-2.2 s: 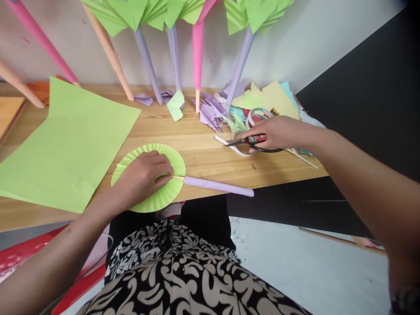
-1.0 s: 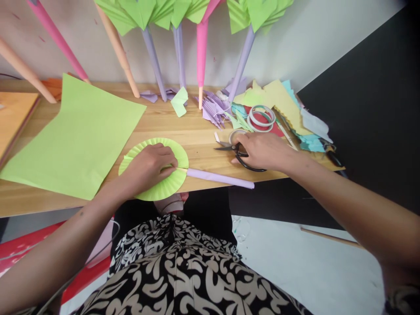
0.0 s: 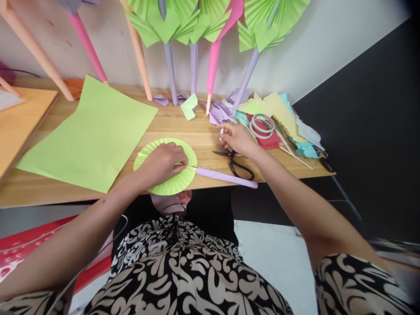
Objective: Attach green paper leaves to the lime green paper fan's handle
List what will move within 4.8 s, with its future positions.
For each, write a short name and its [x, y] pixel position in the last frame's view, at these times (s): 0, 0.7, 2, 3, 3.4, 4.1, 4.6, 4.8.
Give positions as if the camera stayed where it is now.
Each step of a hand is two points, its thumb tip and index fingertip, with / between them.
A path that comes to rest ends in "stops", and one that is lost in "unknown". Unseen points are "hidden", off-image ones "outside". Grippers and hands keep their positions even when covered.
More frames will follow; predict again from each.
small strip of white tape: [222, 132] [193, 158] [182, 154] [182, 153] [187, 153] stops
right hand: [221, 137]/[214, 130] [204, 163]/[203, 163] [191, 167]/[187, 158] [191, 167]/[194, 165] stops

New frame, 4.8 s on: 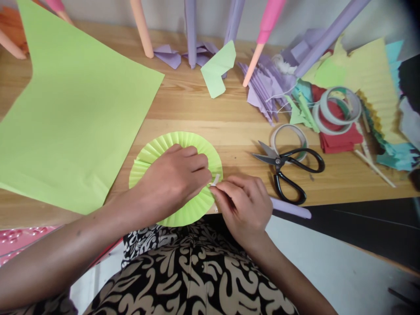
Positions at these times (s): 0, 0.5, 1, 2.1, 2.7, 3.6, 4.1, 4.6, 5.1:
lime green pleated paper fan with lilac handle: [207, 183] [207, 182] [204, 182] [270, 109] [213, 92] [195, 71] [199, 83] [205, 90] [211, 94]
black-handled scissors: [285, 166] [285, 166] [285, 166] [285, 166] [285, 166] [293, 173] [350, 183] hidden hidden
thin roll of white tape: [289, 144] [289, 144] [289, 144] [289, 144] [289, 144] [289, 144] [331, 161] [371, 187] [371, 187]
right hand: [215, 185]/[216, 185] [215, 185]/[214, 185] [213, 186]/[214, 181] [281, 214]/[266, 189] [221, 206]/[209, 177] [286, 180]/[294, 156] [324, 179]/[334, 166] [268, 168]/[258, 143] [221, 128]/[213, 134]

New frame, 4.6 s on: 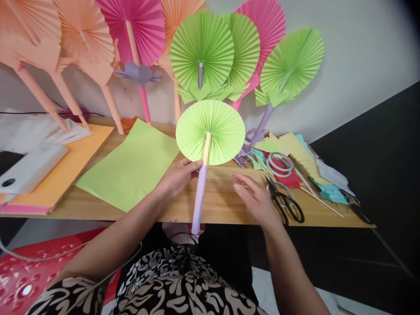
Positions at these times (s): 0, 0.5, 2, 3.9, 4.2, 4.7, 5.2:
lime green pleated paper fan with lilac handle: [207, 151] [209, 153] [224, 152] [210, 170] [216, 171] [215, 169] [209, 173]
right hand: [236, 185]/[233, 175] [212, 163]/[210, 168] [203, 176]/[206, 171] [234, 182]/[228, 178] [243, 176]/[236, 176] [237, 175]/[230, 169] [235, 173]/[231, 167]

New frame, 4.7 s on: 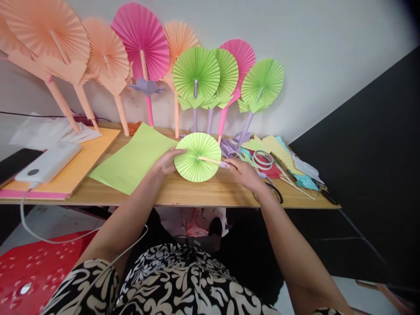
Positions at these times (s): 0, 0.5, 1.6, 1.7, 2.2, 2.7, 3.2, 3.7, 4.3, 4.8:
lime green pleated paper fan with lilac handle: [209, 161] [204, 164] [198, 174] [198, 174] [200, 176] stops
left hand: [188, 150]/[193, 148] [187, 151]/[189, 149] [192, 170]/[191, 172] [193, 172]/[191, 174] [192, 172]/[190, 174] [193, 172]/[189, 175] [195, 170]/[191, 174] [193, 170]/[191, 174] [194, 171]/[191, 175] [196, 173]/[192, 175]
right hand: [227, 166]/[221, 162] [225, 164]/[222, 160] [198, 169]/[200, 174] [198, 169]/[201, 174] [203, 170]/[205, 173] [205, 170]/[205, 174] [206, 169]/[208, 175] [200, 169]/[204, 174] [209, 168]/[211, 174] [203, 167]/[204, 174]

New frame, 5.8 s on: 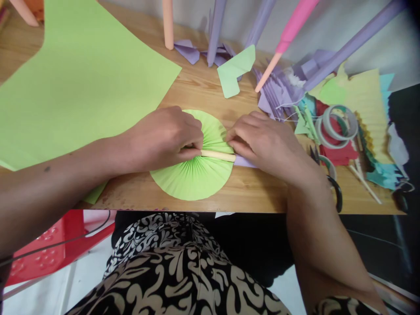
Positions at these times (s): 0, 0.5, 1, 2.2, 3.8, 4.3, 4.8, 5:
left hand: [201, 145]/[193, 152] [203, 145]/[195, 151] [204, 137]/[197, 146] [205, 150]/[197, 155] [205, 146]/[198, 153] [200, 145]/[194, 152] stops
right hand: [230, 138]/[227, 143] [215, 137]/[215, 145] [213, 137]/[210, 147] [237, 121]/[234, 127] [216, 124]/[214, 132] [219, 122]/[216, 129] [224, 115]/[221, 122] [215, 119]/[212, 127]

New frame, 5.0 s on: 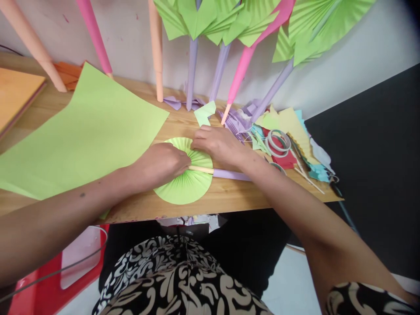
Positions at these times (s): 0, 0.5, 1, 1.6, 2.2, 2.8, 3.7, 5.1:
lime green pleated paper fan with lilac handle: [199, 170] [199, 169] [199, 170] [198, 169] [197, 170] [197, 172] [192, 180] [194, 175]
left hand: [188, 165]/[182, 170] [186, 163]/[177, 170] [186, 163]/[177, 170] [185, 161]/[177, 168] [185, 162]/[177, 169] [185, 162]/[176, 168] [188, 160]/[187, 162] [197, 165]/[193, 170]
right hand: [196, 145]/[195, 150] [198, 141]/[197, 144] [194, 142]/[193, 148] [198, 135]/[195, 140] [189, 141]/[191, 146] [209, 131]/[207, 135] [199, 241]/[189, 209] [205, 171]/[203, 174]

